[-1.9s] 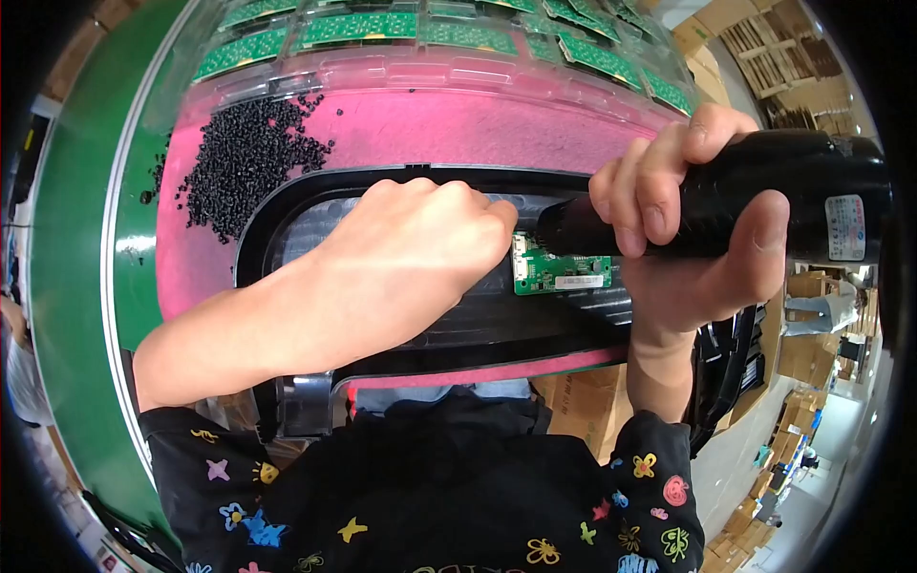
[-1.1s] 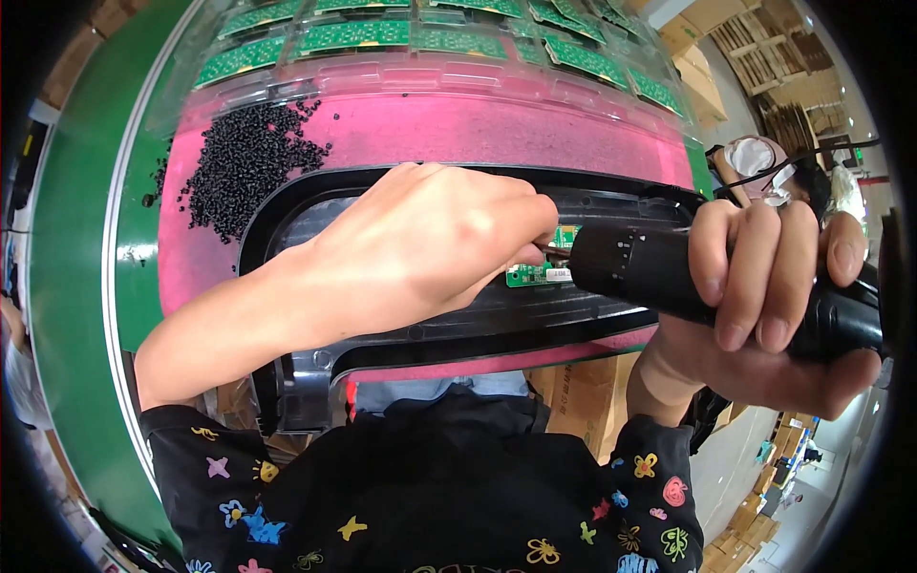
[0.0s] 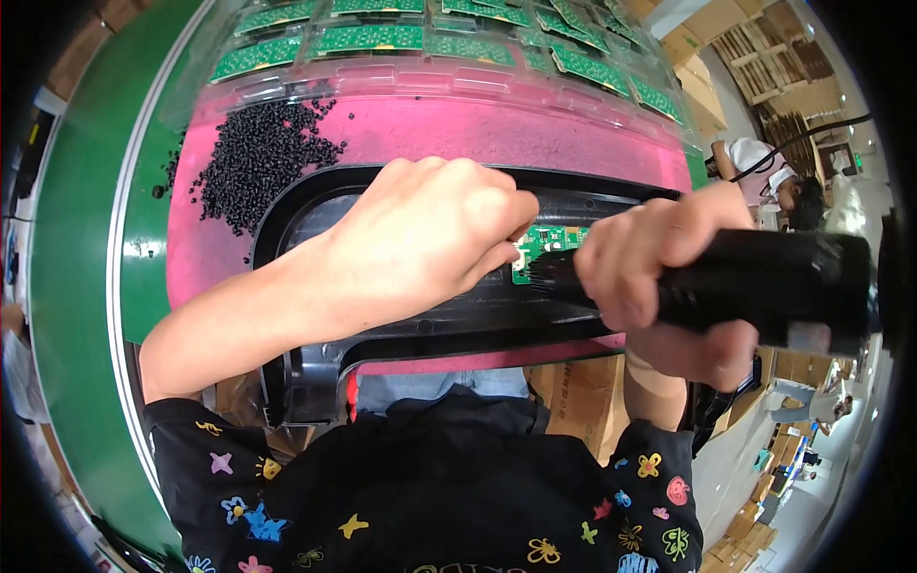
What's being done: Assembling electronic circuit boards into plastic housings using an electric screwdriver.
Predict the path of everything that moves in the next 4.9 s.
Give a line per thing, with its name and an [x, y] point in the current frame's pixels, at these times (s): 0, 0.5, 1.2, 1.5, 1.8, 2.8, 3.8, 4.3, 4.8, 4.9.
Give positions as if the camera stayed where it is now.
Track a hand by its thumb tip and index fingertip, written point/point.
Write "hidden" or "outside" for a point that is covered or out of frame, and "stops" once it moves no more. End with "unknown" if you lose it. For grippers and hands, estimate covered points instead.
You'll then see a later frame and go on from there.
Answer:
black electric screwdriver: [709, 282] [736, 322] [769, 261] [702, 176] [675, 155] [649, 139] stops
black plastic housing: [490, 286] [490, 286] [490, 286] [497, 275] [524, 256] hidden [63, 381] [74, 404] stops
black plastic housing: hidden hidden hidden [694, 392] [694, 392] [659, 352] [736, 359] [529, 282] [540, 292] [540, 291]
green circuit board: hidden hidden hidden hidden hidden hidden hidden [602, 8] [582, 8] [573, 7]
left hand: [509, 239]/[504, 217] [528, 290]/[546, 248] [503, 238]/[529, 190] [511, 228]/[479, 179] [471, 158]/[477, 110] unknown
right hand: [759, 361]/[675, 215] [832, 447]/[842, 332] [782, 273]/[733, 216] [719, 213]/[709, 204] [726, 123]/[708, 140] [618, 368]/[644, 359] [707, 419]/[718, 417] [630, 342]/[649, 323] [576, 25]/[600, 16] [578, 28]/[592, 22]

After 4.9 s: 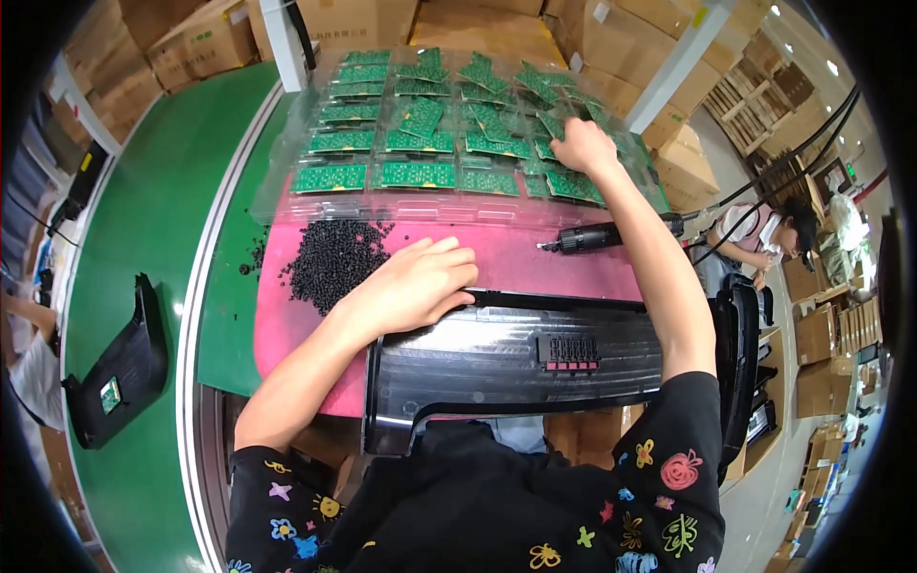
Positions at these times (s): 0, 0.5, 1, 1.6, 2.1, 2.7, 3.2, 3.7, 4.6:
black electric screwdriver: [605, 235] [605, 235] [605, 235] [605, 235] [605, 235] [605, 235] [602, 189] [642, 298] [638, 334]
black plastic housing: [536, 358] [505, 356] stops
green circuit board: [552, 127] [560, 203] [598, 289] [556, 343] [551, 340] [538, 330] stops
left hand: [469, 301]/[458, 286] [465, 268]/[508, 192] [533, 308]/[562, 247] [508, 365]/[521, 318] [504, 365]/[519, 315] [498, 367]/[518, 298] [509, 353]/[522, 295] [526, 342]/[537, 315] [519, 336]/[528, 322]
right hand: [558, 143]/[570, 134] [600, 195]/[585, 184] [629, 330]/[641, 267] [584, 367]/[590, 324] [581, 366]/[584, 320] [656, 249]/[675, 212] [619, 161]/[609, 159] [745, 283]/[684, 235] [755, 412]/[747, 329]

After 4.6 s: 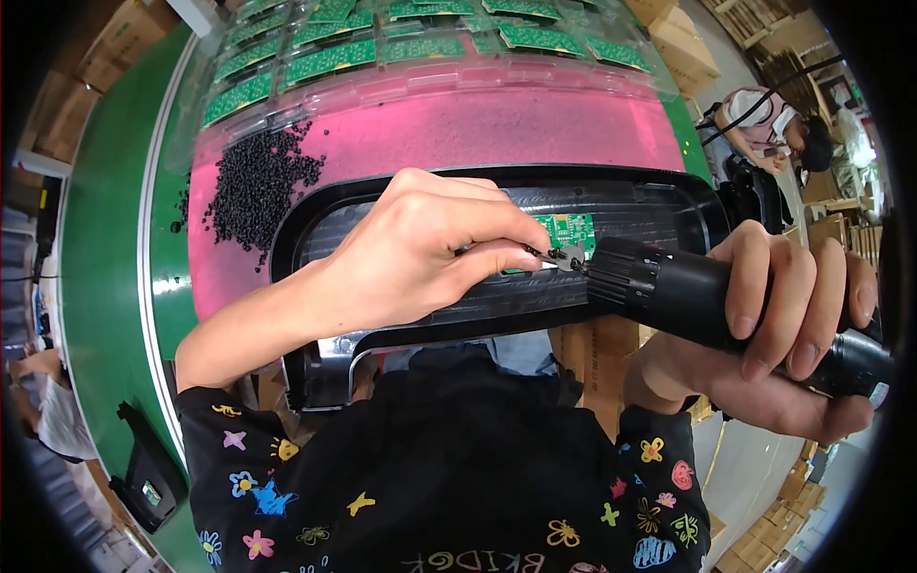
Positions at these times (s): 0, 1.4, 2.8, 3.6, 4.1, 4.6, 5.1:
black electric screwdriver: [731, 308] [714, 171] [651, 214] [620, 133] [644, 233] [670, 287] [650, 281]
left hand: [519, 262]/[530, 242] [477, 274]/[499, 249] [494, 261]/[492, 263] [480, 232]/[456, 227] [496, 234]/[499, 214] [502, 220]/[501, 214] [503, 215]/[490, 211]
right hand: [838, 438]/[857, 309] [788, 176]/[705, 114] [837, 352]/[785, 190] [641, 147]/[554, 105] [842, 370]/[787, 185] [780, 394]/[701, 215] [698, 363]/[637, 228]

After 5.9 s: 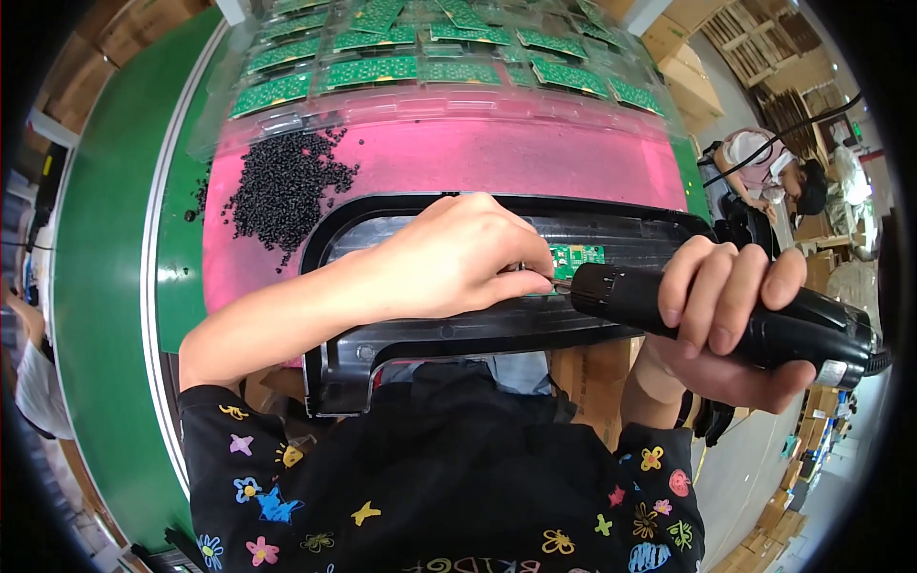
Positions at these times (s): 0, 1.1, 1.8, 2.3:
black electric screwdriver: [716, 312] [735, 279] [709, 206] [760, 128]
left hand: [531, 288]/[529, 270] [508, 230]/[516, 134] unknown
right hand: [802, 414]/[785, 291] [749, 288]/[705, 236] [744, 176]/[735, 177] [815, 249]/[826, 219]

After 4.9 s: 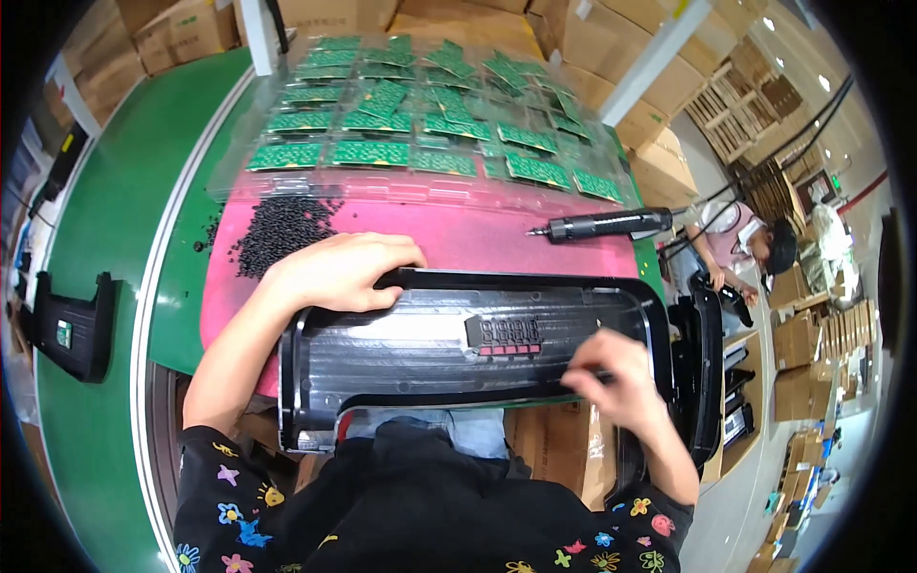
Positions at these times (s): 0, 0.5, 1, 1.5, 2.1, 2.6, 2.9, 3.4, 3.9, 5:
black electric screwdriver: [608, 225] [608, 225] [608, 225] [608, 225] [608, 225] [608, 225] [608, 225] [599, 210] [607, 182] [622, 346]
green circuit board: [539, 170] [539, 167] [529, 300] [532, 285] [497, 326] [495, 327] [500, 320] stops
left hand: [398, 295]/[419, 268] [384, 275]/[405, 258] [458, 301]/[525, 249] [474, 302]/[507, 247] [452, 345]/[468, 299] [454, 346]/[465, 299] [426, 210]/[423, 199] [351, 232]/[347, 224] [402, 218]/[393, 218] [485, 361]/[490, 335]
right hand: [563, 377]/[578, 369] [545, 180]/[537, 138] [539, 245]/[497, 242] [563, 328]/[577, 256] [533, 354]/[538, 307] [531, 352]/[538, 305] [586, 332]/[607, 270] [619, 187]/[626, 183] [609, 147]/[608, 151] [739, 410]/[723, 342]

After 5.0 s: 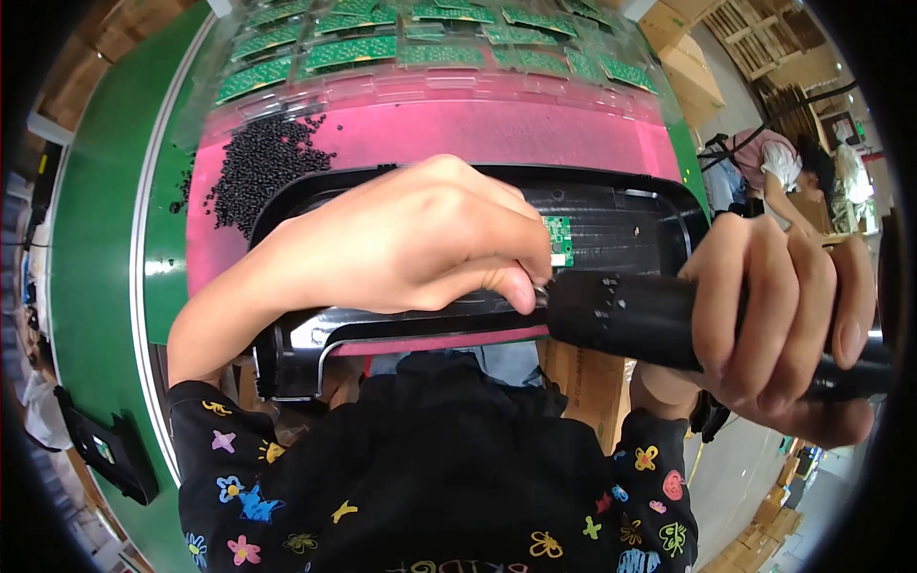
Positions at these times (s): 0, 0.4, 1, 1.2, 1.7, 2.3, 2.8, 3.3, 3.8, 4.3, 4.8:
black electric screwdriver: [716, 327] [708, 193] [692, 178] [684, 168] [713, 260] [694, 285] [611, 172] [553, 117] [636, 210] [651, 226] [703, 227]
left hand: [519, 321]/[523, 282] [484, 233]/[472, 210] [454, 271]/[468, 249] [446, 264]/[473, 242] [513, 274]/[494, 234] [493, 245]/[489, 227] [477, 182]/[459, 172] [468, 184]/[456, 170] [493, 230]/[489, 211] [488, 239]/[493, 207] [481, 228]/[478, 213]
right hand: [829, 447]/[834, 347] [779, 189]/[705, 130] [742, 156]/[666, 130] [728, 148]/[656, 122] [868, 344]/[840, 242] [838, 449]/[847, 304] [721, 175]/[611, 108] [597, 114]/[518, 103] [858, 286]/[773, 151] [850, 266]/[759, 153] [794, 224]/[711, 157]

